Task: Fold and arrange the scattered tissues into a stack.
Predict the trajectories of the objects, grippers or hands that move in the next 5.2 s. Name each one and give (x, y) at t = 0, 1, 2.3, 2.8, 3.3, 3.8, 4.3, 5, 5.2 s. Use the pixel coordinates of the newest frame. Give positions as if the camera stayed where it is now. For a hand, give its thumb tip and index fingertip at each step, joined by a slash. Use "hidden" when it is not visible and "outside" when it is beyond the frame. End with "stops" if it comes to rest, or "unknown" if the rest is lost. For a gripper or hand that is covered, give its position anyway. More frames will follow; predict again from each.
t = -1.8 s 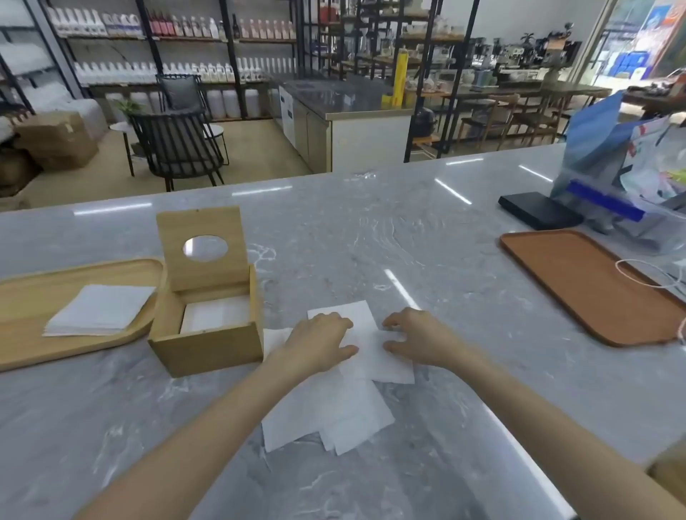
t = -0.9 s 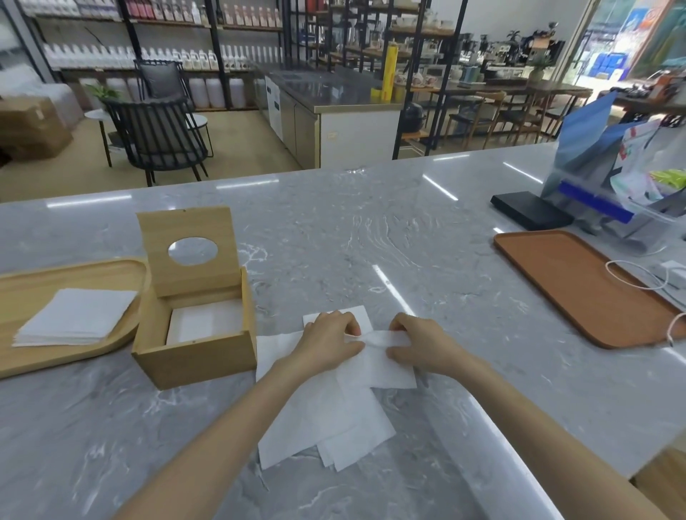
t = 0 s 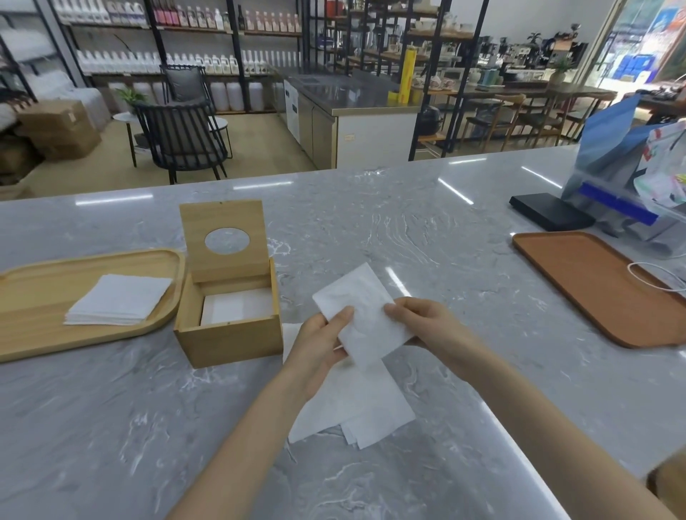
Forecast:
white tissue bundle: (362, 314) (342, 323) (338, 326) (320, 353) (292, 385) (283, 391) (287, 386) (302, 414) (301, 413)
white tissue: hidden (380, 317) (341, 321) hidden hidden hidden hidden hidden hidden
white tissue: (327, 405) (327, 405) (327, 405) (327, 405) (347, 395) (341, 396) (369, 365) (310, 411) (312, 409)
left hand: (352, 306)/(363, 301) (329, 312)/(341, 311) (331, 319)/(341, 317) (311, 346)/(320, 336) (281, 374)/(291, 364) (275, 379)/(284, 369) (276, 370)/(286, 364) (298, 379)/(321, 385) (298, 378)/(322, 386)
right hand: (384, 307)/(377, 316) (364, 310)/(377, 311) (355, 324)/(355, 320) (361, 326)/(353, 336) (334, 375)/(345, 356) (347, 364)/(334, 348) (368, 323)/(357, 322) (298, 354)/(286, 354) (310, 362)/(290, 349)

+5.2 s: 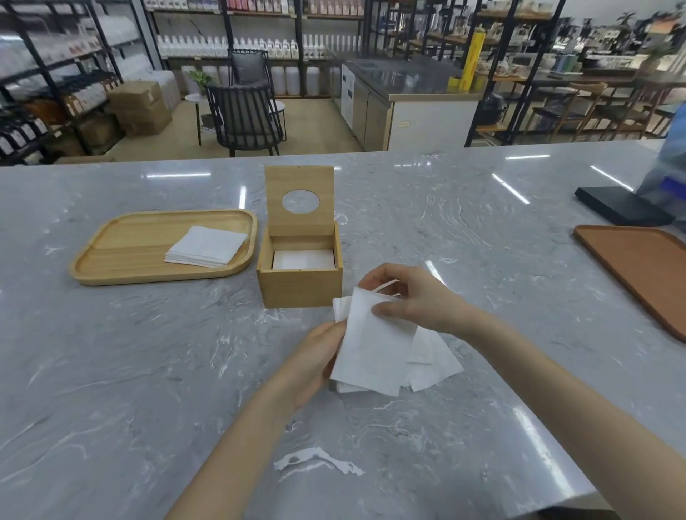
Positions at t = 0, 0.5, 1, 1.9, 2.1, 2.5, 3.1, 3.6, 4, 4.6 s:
white tissue bundle: (362, 346) (373, 348) (370, 346) (346, 341) (349, 339) (365, 348) (369, 335) stops
white tissue: (423, 346) (423, 346) (423, 346) (405, 343) (400, 319) (387, 281) (375, 330) hidden hidden hidden
white tissue: (437, 366) (437, 366) (437, 366) (437, 366) (437, 366) (437, 366) (437, 366) (424, 351) (425, 352) (424, 283)
left hand: (360, 319)/(380, 329) (359, 307)/(384, 312) (362, 322)/(376, 320) (335, 320)/(345, 317) (337, 318)/(349, 316) (352, 309)/(370, 307) (352, 301)/(376, 305) (354, 320)/(360, 311) (355, 322)/(360, 313) (353, 316)/(365, 311)
right hand: (372, 306)/(359, 290) (361, 308)/(347, 302) (359, 297)/(346, 290) (379, 316)/(380, 309) (395, 290)/(397, 289) (395, 274)/(397, 275) (384, 310)/(388, 315) (413, 329)/(435, 314) (414, 333)/(425, 330) (420, 268)/(410, 254)

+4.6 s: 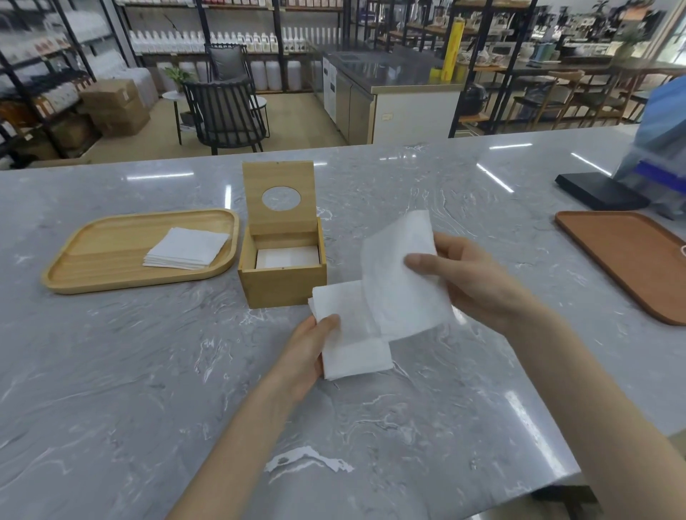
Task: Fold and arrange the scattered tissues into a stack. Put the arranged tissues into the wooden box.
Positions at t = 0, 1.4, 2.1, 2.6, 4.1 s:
white tissue bundle: (350, 331) (350, 312) (324, 282) (289, 239) (292, 258)
white tissue: (405, 277) (353, 313) hidden hidden hidden
left hand: (338, 313)/(350, 307) (339, 302)/(349, 290) (292, 252)/(292, 250) (256, 222)/(250, 223) (284, 258)/(280, 253)
right hand: (401, 261)/(391, 247) (364, 303)/(372, 294) (354, 278)/(353, 271) (316, 226)/(323, 215) (307, 246)/(299, 248)

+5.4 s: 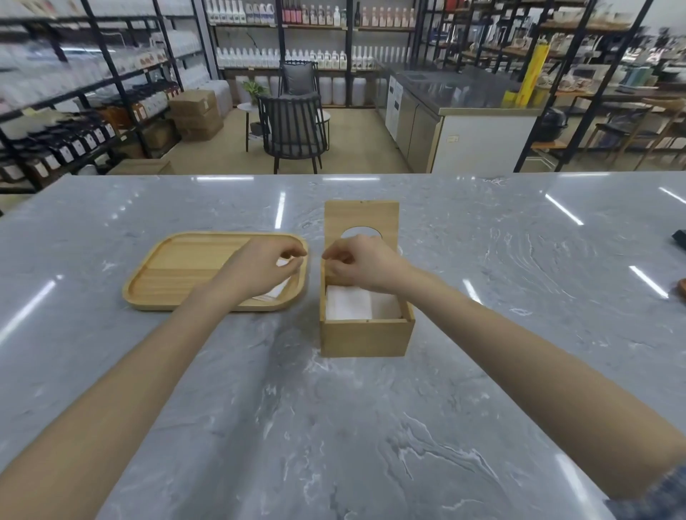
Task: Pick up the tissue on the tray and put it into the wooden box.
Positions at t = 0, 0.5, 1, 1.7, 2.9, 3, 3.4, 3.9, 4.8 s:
stack of folded white tissues: (273, 283) (273, 283) (251, 275) (251, 247) (368, 281) (366, 283) (363, 296) (364, 299) (363, 302)
left hand: (300, 253)/(306, 249) (246, 256)/(233, 249) (249, 272)/(223, 273) (250, 241)/(244, 232) (337, 262)/(333, 264) (335, 266)/(327, 268) (334, 278)/(327, 291) (345, 286)/(334, 269) (349, 310)/(349, 303)
right hand: (329, 258)/(321, 253) (273, 258)/(282, 253) (266, 279)/(284, 263) (273, 254)/(275, 239) (397, 267)/(401, 269) (392, 273)/(397, 267) (398, 278)/(391, 279) (393, 277)/(387, 267) (388, 306)/(388, 306)

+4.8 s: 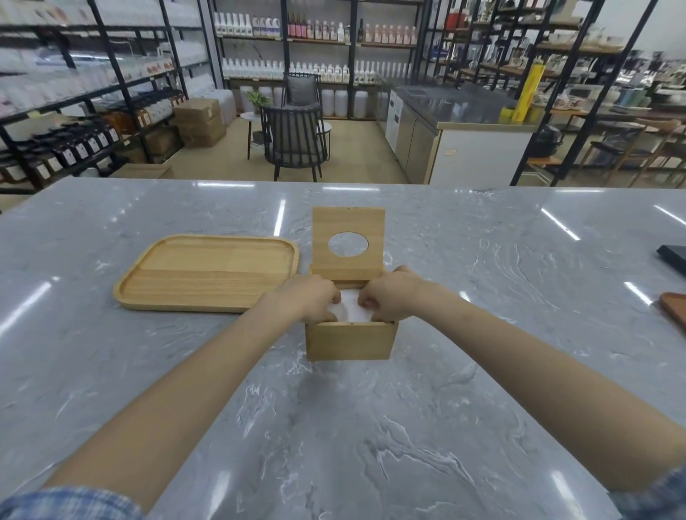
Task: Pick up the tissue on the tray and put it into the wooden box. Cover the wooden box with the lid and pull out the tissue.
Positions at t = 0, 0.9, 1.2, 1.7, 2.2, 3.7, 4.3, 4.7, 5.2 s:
stack of folded white tissues: (350, 307) (349, 310) (349, 310) (349, 310) hidden hidden hidden hidden (350, 292)
wooden box lid with oval hole: (348, 243) (348, 245) (349, 249) (350, 284) (349, 292) stops
left hand: (336, 314)/(336, 307) (327, 212)/(329, 206) (326, 220)/(329, 216) (323, 303)/(336, 287) (316, 329)/(328, 314) (320, 286)/(326, 278) (318, 285)/(326, 276) stops
right hand: (373, 310)/(373, 311) (374, 221)/(367, 208) (379, 226)/(373, 217) (387, 300)/(373, 289) (389, 329)/(376, 313) (333, 290)/(348, 293) (329, 292)/(347, 298) (336, 294)/(342, 299) (343, 280)/(341, 281)

